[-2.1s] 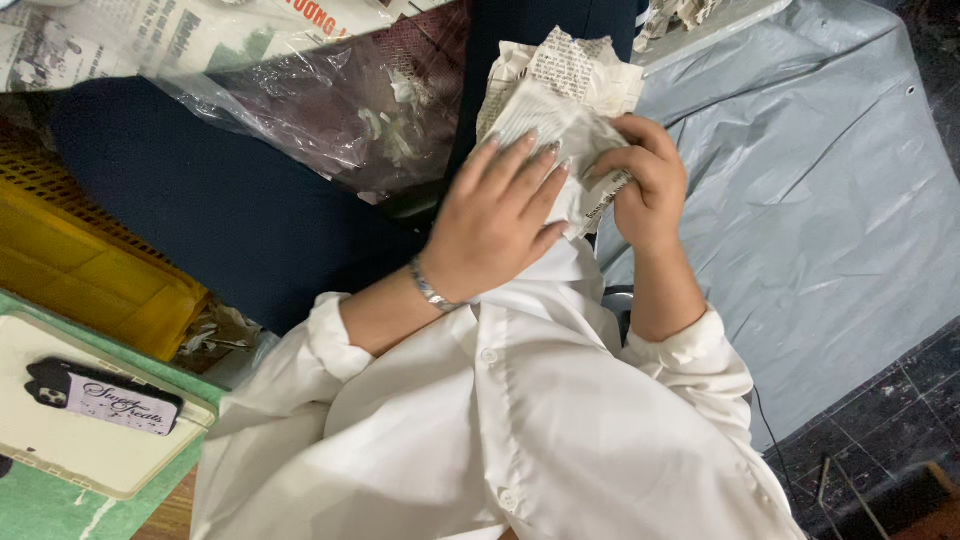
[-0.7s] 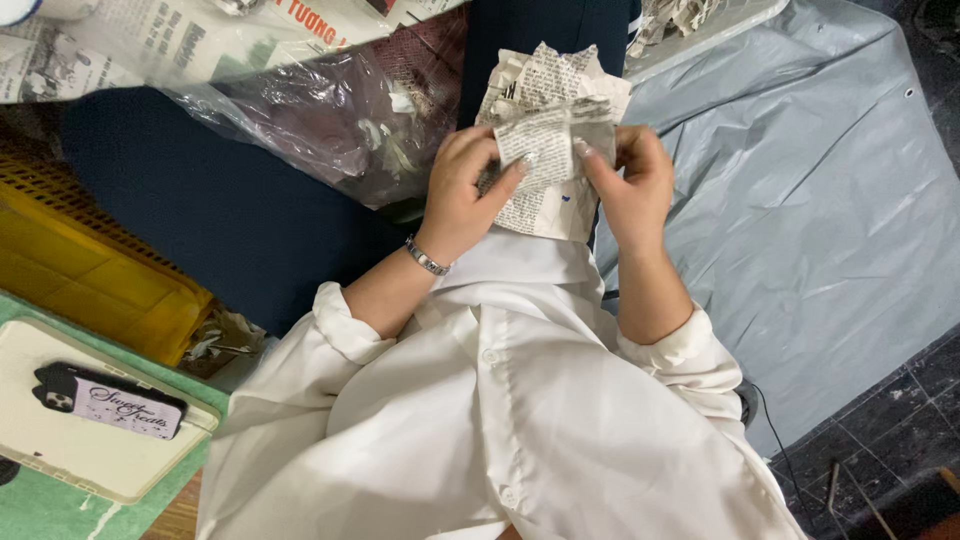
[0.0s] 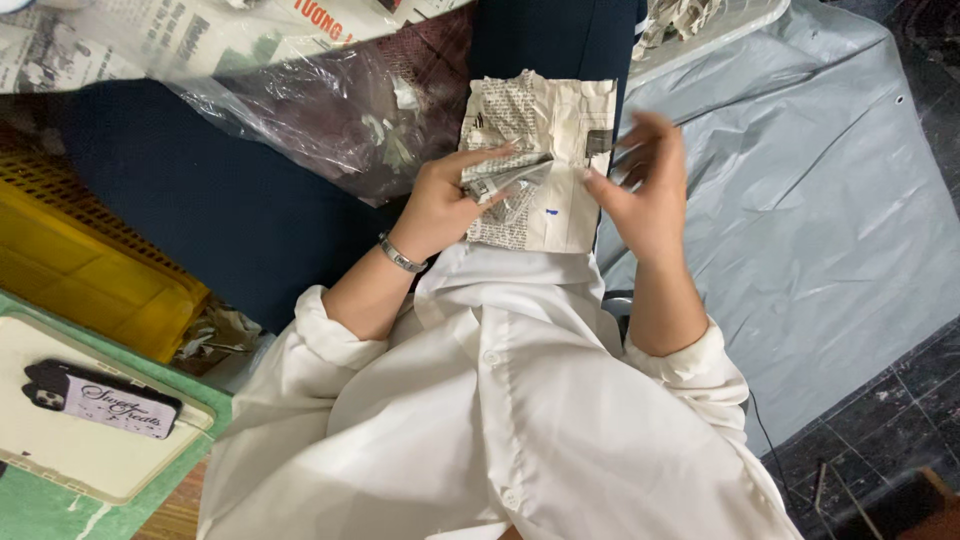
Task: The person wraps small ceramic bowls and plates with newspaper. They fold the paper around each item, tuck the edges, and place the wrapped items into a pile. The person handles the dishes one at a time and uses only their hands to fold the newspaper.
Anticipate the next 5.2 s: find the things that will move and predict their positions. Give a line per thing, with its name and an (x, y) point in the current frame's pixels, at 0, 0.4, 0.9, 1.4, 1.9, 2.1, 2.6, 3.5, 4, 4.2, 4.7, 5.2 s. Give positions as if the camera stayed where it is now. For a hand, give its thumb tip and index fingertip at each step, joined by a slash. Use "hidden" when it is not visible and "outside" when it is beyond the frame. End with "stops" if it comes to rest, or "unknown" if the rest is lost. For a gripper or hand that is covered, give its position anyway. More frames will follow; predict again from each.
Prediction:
bundle of folded newspaper pieces: (506, 177) (506, 178) (476, 135) (369, 121) (476, 135) (475, 131) (409, 109) (333, 109) (244, 73) (228, 40) outside outside
torn black-and-white newspaper sheet: (547, 158) (560, 143) (531, 150) (501, 157) (525, 194) (525, 191) (505, 141) (343, 71) hidden hidden hidden hidden
left hand: (508, 190)/(513, 152) (513, 192)/(515, 174) (487, 157)/(499, 133) (364, 133)/(391, 110) (471, 132)/(497, 121) (466, 127)/(486, 117) (406, 108)/(417, 94) (355, 146)/(352, 103) (249, 86)/(250, 67) (245, 61)/(238, 37) outside outside
right hand: (583, 177)/(623, 126) (620, 150)/(635, 132) (547, 222)/(550, 174) (542, 238)/(510, 198) (584, 223)/(545, 199) (563, 232)/(534, 209) (509, 151)/(540, 110) (344, 105)/outside outside outside outside outside

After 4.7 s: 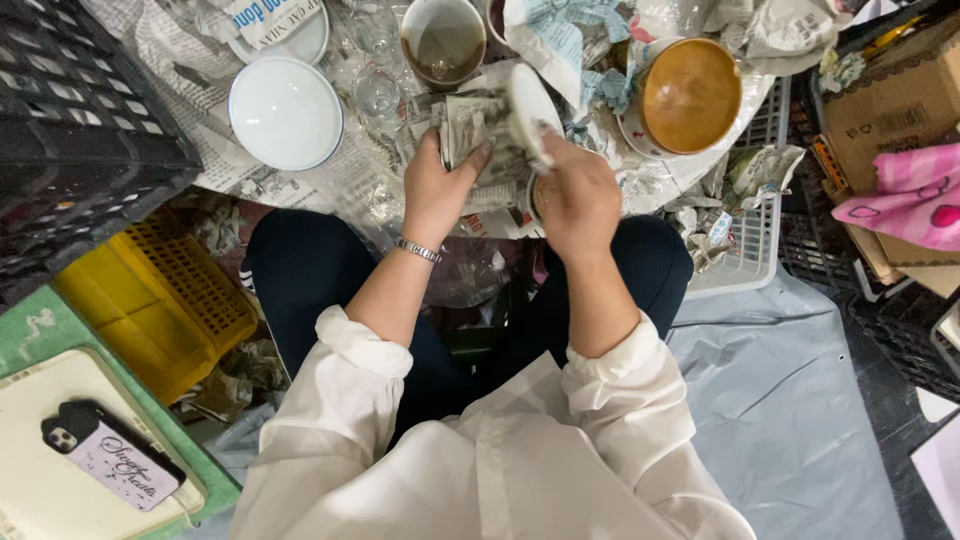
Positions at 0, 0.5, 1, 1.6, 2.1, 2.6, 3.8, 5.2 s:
bundle of folded newspaper pieces: (474, 132) (457, 138) (451, 122) (451, 115) (448, 128) (452, 127) (445, 155) (464, 163)
small white saucer: (533, 114) (510, 117) (515, 99) (526, 94) (522, 94) (519, 97) (530, 101) hidden
left hand: (485, 147)/(461, 131) (466, 162)/(442, 129) (489, 168)/(464, 118) (472, 160)/(470, 132) (457, 153)/(397, 124) (432, 142)/(397, 131) (437, 174)/(408, 151) (435, 209)/(395, 161)
right hand: (551, 172)/(543, 139) (474, 196)/(502, 129) (482, 159)/(505, 106) (489, 181)/(519, 114) (489, 164)/(509, 110) (499, 154)/(510, 106) (549, 133)/(550, 115) (475, 235)/(572, 115)

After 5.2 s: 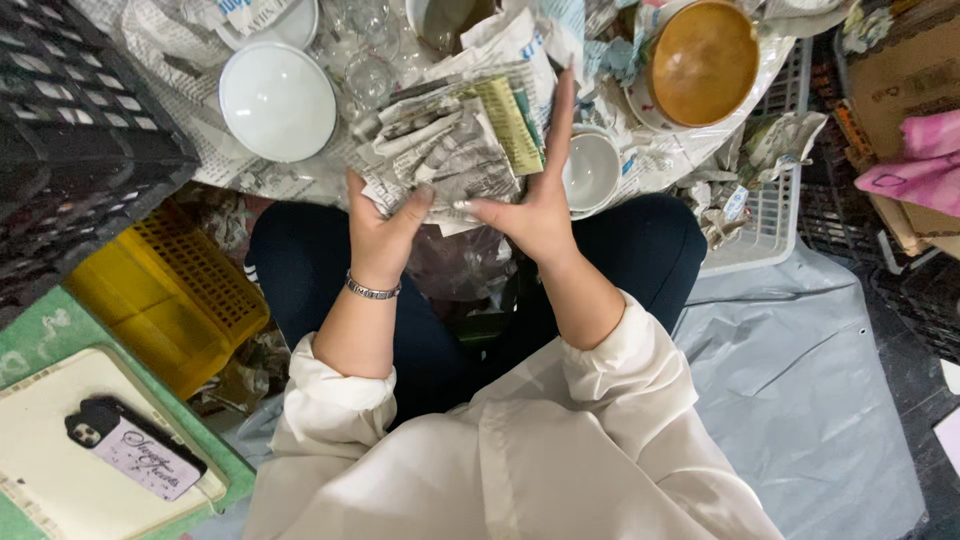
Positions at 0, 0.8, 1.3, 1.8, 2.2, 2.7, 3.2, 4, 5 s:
bundle of folded newspaper pieces: (454, 143) (523, 252) (533, 148) hidden hidden hidden hidden hidden hidden
crumpled pale blue and white newspaper: (552, 24) (552, 24) (552, 24) (552, 24) (552, 24) (552, 24) (552, 24) (552, 24) (455, 97)
left hand: (428, 191)/(386, 143) (373, 187)/(420, 138) (411, 187)/(433, 131) (372, 148)/(406, 115) (394, 146)/(421, 134) (459, 166)/(438, 125) (444, 178)/(434, 137) (464, 167)/(459, 137) (471, 177)/(439, 96)
right hand: (467, 215)/(563, 88) (569, 280)/(543, 203) (577, 191)/(591, 44) outside (556, 154)/(560, 115) (539, 166)/(545, 131) (532, 191)/(566, 103) (547, 115)/(619, 37) (518, 178)/(522, 167)

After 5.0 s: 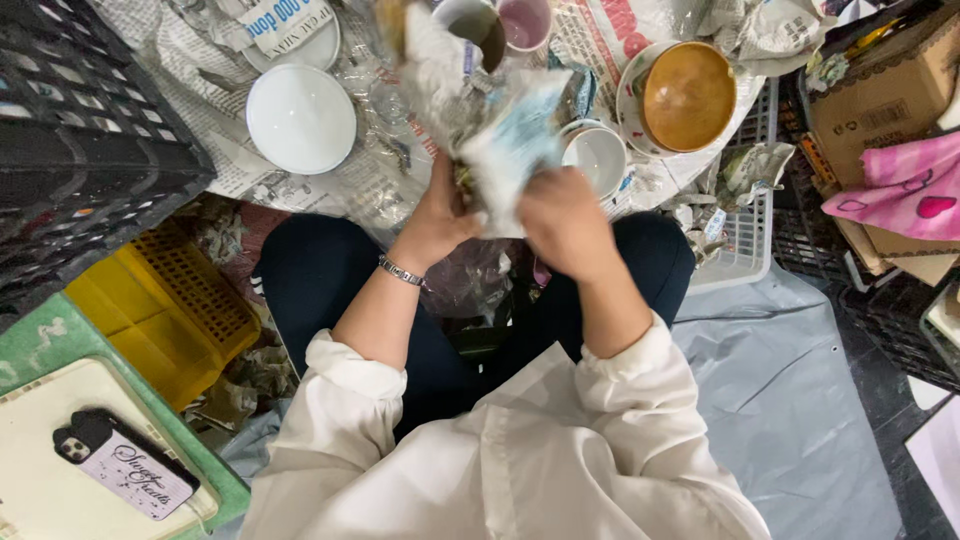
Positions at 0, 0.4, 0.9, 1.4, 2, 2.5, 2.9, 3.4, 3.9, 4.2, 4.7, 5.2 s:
crumpled pale blue and white newspaper: (498, 132) (483, 138) (520, 109) outside outside outside hidden hidden hidden hidden hidden hidden
newspaper sheet with yellow, red and blue print: hidden hidden hidden hidden hidden hidden (466, 147) (484, 191) (494, 264) (496, 254) (476, 253) (475, 246)
left hand: (494, 205)/(467, 131) (480, 198)/(486, 187) (442, 138)/(452, 114) (468, 152)/(464, 121) (468, 151)/(469, 134) (481, 156)/(481, 136) (439, 165)/(471, 124) (473, 199)/(474, 155) (421, 220)/(460, 204) (426, 212)/(439, 180) (390, 208)/(422, 187) (378, 198)/(412, 181)
right hand: (532, 208)/(537, 197) (482, 228)/(505, 136) (527, 150)/(546, 88) (384, 13)/outside outside outside (475, 244)/(481, 204) (500, 195)/(506, 180) (567, 238)/(562, 222) (513, 278)/(542, 241) (498, 249)/(502, 236) (516, 230)/(521, 209)

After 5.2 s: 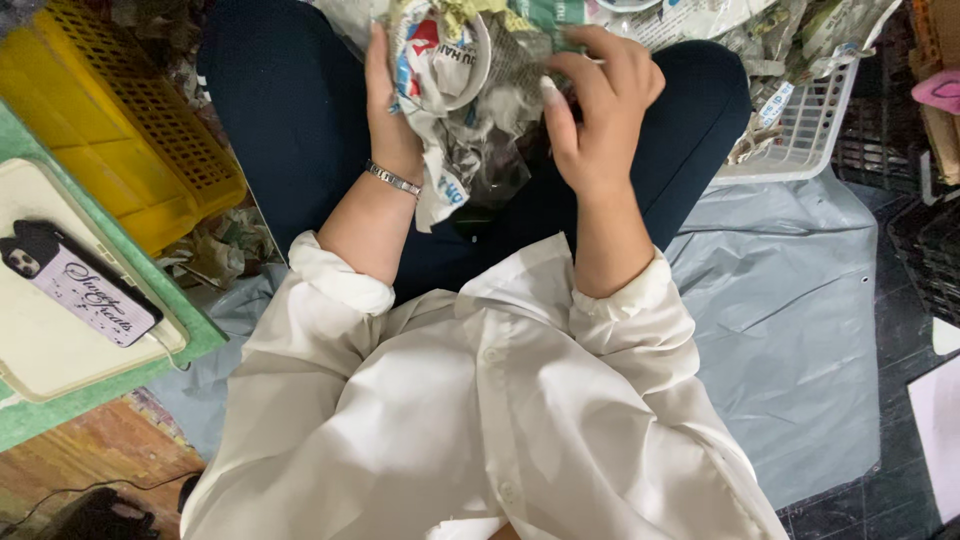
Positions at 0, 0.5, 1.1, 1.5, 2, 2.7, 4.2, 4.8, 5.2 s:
newspaper sheet with yellow, red and blue print: (477, 98) (496, 91) (426, 124) (392, 57) (386, 47) (582, 247) (635, 237) (640, 214) (657, 218)
small white bowl with tan outside: (446, 60) (457, 66) (473, 74) outside outside outside hidden hidden hidden
left hand: (372, 39)/(416, 21) (449, 58)/(475, 28) (443, 37)/(465, 24) (357, 64)/(388, 35) (384, 79)/(423, 61) (523, 104)/(559, 122) (643, 234)/(683, 180) (587, 155)/(586, 82) (622, 208)/(624, 179)
right hand: (538, 90)/(548, 60) (514, 88)/(531, 78) (488, 155)/(492, 101) (507, 72)/(514, 53) outside (685, 214)/(687, 215) (642, 263)/(698, 241) (714, 232)/(715, 243) (701, 237)/(752, 208)

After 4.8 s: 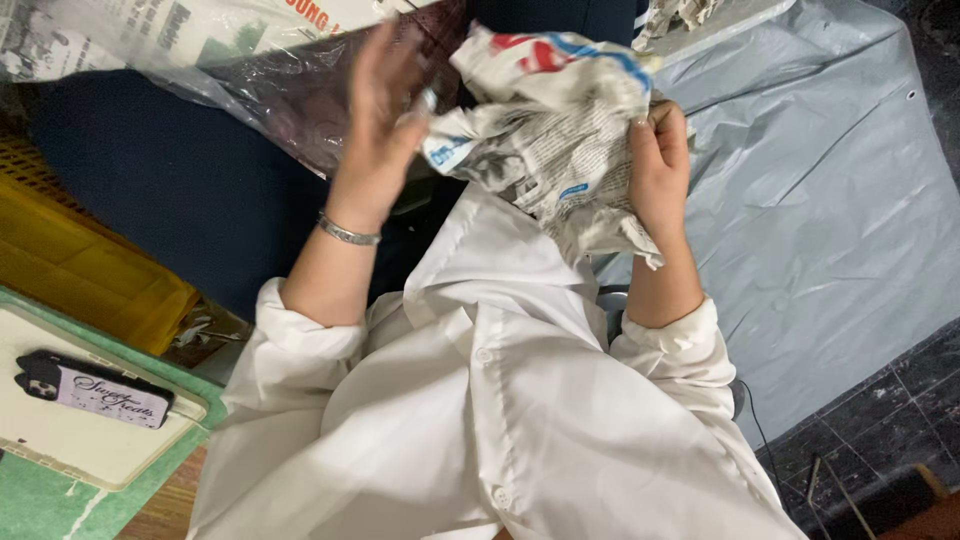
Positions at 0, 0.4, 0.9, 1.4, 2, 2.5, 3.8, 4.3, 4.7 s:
newspaper sheet with yellow, red and blue print: (552, 135) (562, 135) (544, 154) (536, 161) (534, 185) (548, 156) (565, 168) (588, 140) (624, 140)
left hand: (430, 113)/(391, 37) (515, 143)/(504, 112) (488, 126)/(489, 128) (481, 132)/(463, 113) (503, 170)/(429, 85) (552, 272)/(577, 232) (564, 233)/(567, 200) (565, 258)/(601, 169) (565, 246)/(578, 163)
right hand: (637, 120)/(642, 132) (624, 132)/(667, 76) (597, 165)/(631, 116) (610, 148)/(644, 93) (594, 160)/(600, 135) (611, 124)/(623, 85) (654, 61)/(636, 61) (689, 61)/(683, 45) (714, 96)/(725, 68)

